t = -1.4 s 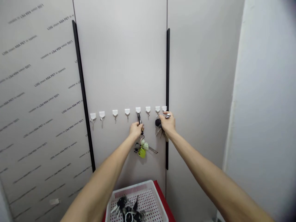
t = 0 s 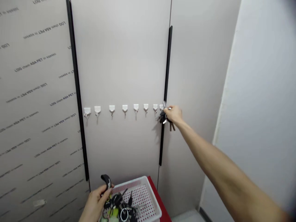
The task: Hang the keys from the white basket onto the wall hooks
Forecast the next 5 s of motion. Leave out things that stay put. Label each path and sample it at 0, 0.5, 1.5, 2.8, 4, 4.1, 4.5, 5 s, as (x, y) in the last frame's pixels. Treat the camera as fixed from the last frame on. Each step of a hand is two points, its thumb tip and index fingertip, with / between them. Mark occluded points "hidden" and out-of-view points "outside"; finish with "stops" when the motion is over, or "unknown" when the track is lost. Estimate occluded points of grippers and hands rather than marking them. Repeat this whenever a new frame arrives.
lanyard keychain with green charms: (111, 208) (107, 218) (114, 217) stops
black-headed key on metal clasp: (163, 117) (142, 185) hidden hidden (161, 123) (161, 122) (162, 126) (161, 127)
left hand: (113, 189)/(114, 191) (111, 191)/(108, 200) (127, 130)/(131, 147) (140, 200)/(143, 186) (164, 125)/(162, 123) (164, 125)/(163, 123) (151, 153)/(151, 148) (135, 208)/(136, 204)
right hand: (165, 109)/(165, 111) (142, 175)/(141, 178) (145, 128)/(142, 144) (144, 196)/(144, 192) (165, 112)/(166, 113) (165, 112)/(165, 113) (163, 132)/(161, 128) (142, 209)/(139, 199)

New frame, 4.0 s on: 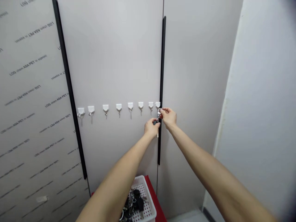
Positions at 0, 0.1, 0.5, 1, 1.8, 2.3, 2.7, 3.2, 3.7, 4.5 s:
small bunch of black keys: hidden hidden hidden (134, 201) (138, 177) (143, 145) (150, 114) (150, 119) stops
silver and black keys on metal clasp: hidden hidden hidden hidden hidden hidden hidden hidden (130, 202) (129, 183)
left hand: (158, 124)/(158, 121) (159, 123)/(158, 121) (146, 153)/(147, 148) (128, 207)/(130, 203) (131, 181)/(131, 189) (143, 151)/(145, 147) (149, 121)/(148, 116) (129, 179)/(131, 173) (125, 205)/(128, 193) (129, 179)/(130, 176)
right hand: (160, 110)/(161, 110) (160, 110)/(160, 110) (158, 130)/(157, 126) (136, 209)/(134, 198) (139, 176)/(139, 178) (144, 140)/(143, 143) (153, 110)/(151, 110) (142, 169)/(137, 166) (131, 196)/(130, 199) (134, 172)/(135, 170)

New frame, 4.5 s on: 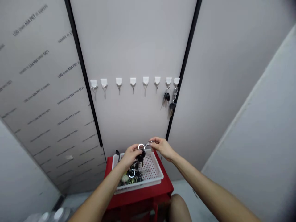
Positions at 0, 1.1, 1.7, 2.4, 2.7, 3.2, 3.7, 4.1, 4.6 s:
silver and black keys on metal clasp: (142, 152) (155, 104) stops
black and silver keys on ring: hidden hidden hidden (144, 154) (144, 150) (146, 151) (145, 143) (146, 92) (145, 97)
left hand: (144, 149)/(144, 147) (152, 106)/(152, 105) (135, 165)/(138, 163) (142, 159)/(144, 158) (141, 153)/(142, 152) (144, 146)/(145, 151) (143, 137)/(143, 137) (147, 97)/(147, 91) (140, 120)/(141, 115)
right hand: (149, 144)/(149, 143) (163, 91)/(160, 88) (142, 176)/(140, 172) (147, 147)/(149, 147) (147, 145)/(150, 145) (148, 147)/(150, 145) (148, 138)/(148, 138) (150, 84)/(150, 84) (151, 102)/(150, 97)

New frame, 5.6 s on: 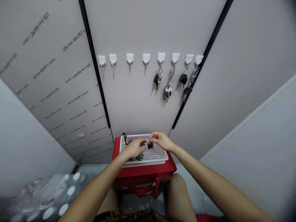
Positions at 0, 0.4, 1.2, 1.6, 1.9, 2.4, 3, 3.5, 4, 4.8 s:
lanyard keychain with green charms: (127, 143) (127, 143) (127, 143) (127, 143) (127, 143) (129, 153) (130, 150) (131, 110) (132, 110) (129, 108)
black oval-headed keys on ring: (149, 145) (154, 138) (144, 80) stops
left hand: (146, 150)/(147, 142) (153, 139)/(156, 136) (143, 88)/(145, 86) (137, 131)/(140, 127) (135, 143)/(139, 140) (128, 149)/(128, 143) (128, 140)/(129, 137) (129, 79)/(133, 86) (134, 85)/(135, 92) (129, 144)/(132, 139)
right hand: (150, 140)/(150, 140) (153, 128)/(152, 126) (150, 69)/(146, 68) (147, 138)/(144, 138) (139, 157)/(138, 152) (132, 144)/(132, 151) (127, 131)/(128, 131) (127, 70)/(128, 73) (132, 78)/(131, 79) (136, 147)/(135, 146)

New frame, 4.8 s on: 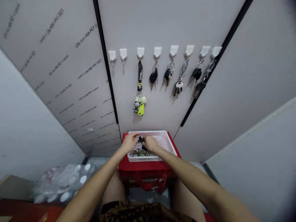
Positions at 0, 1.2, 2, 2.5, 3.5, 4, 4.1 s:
bunch of brass keys: (140, 152) (140, 152) (140, 152) (140, 152) (141, 134) (115, 86) (109, 77)
black keys with long blades: (141, 140) (136, 121) (125, 71) (125, 73) stops
left hand: (138, 139)/(141, 135) (137, 116)/(137, 121) (120, 68)/(123, 66) (135, 141)/(138, 138) (139, 129)/(141, 133) (115, 71)/(117, 73) (109, 62)/(110, 61)
right hand: (144, 142)/(143, 142) (138, 118)/(137, 118) (126, 61)/(123, 62) (144, 150)/(141, 147) (147, 120)/(149, 121) (118, 74)/(118, 79) (114, 64)/(113, 68)

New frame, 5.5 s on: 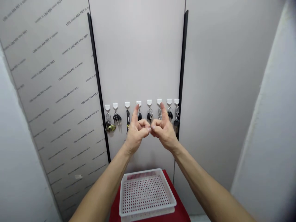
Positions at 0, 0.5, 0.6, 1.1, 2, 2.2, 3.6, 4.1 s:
bunch of brass keys: (110, 125) (110, 125) (107, 124) (99, 116) (143, 197) (144, 199) hidden hidden
black keys with long blades: (117, 118) (117, 118) (117, 118) (112, 111) (144, 186) (142, 190) hidden hidden
left hand: (150, 128)/(138, 106) (117, 130)/(114, 122) (109, 127)/(104, 121) (101, 111)/(102, 111) (143, 191)/(148, 186) (129, 137)/(129, 132) unknown
right hand: (152, 126)/(161, 104) (131, 131)/(129, 128) (120, 124)/(120, 120) (114, 113)/(114, 113) (150, 183)/(146, 187) (143, 135)/(141, 131) (163, 121)/(162, 120) unknown

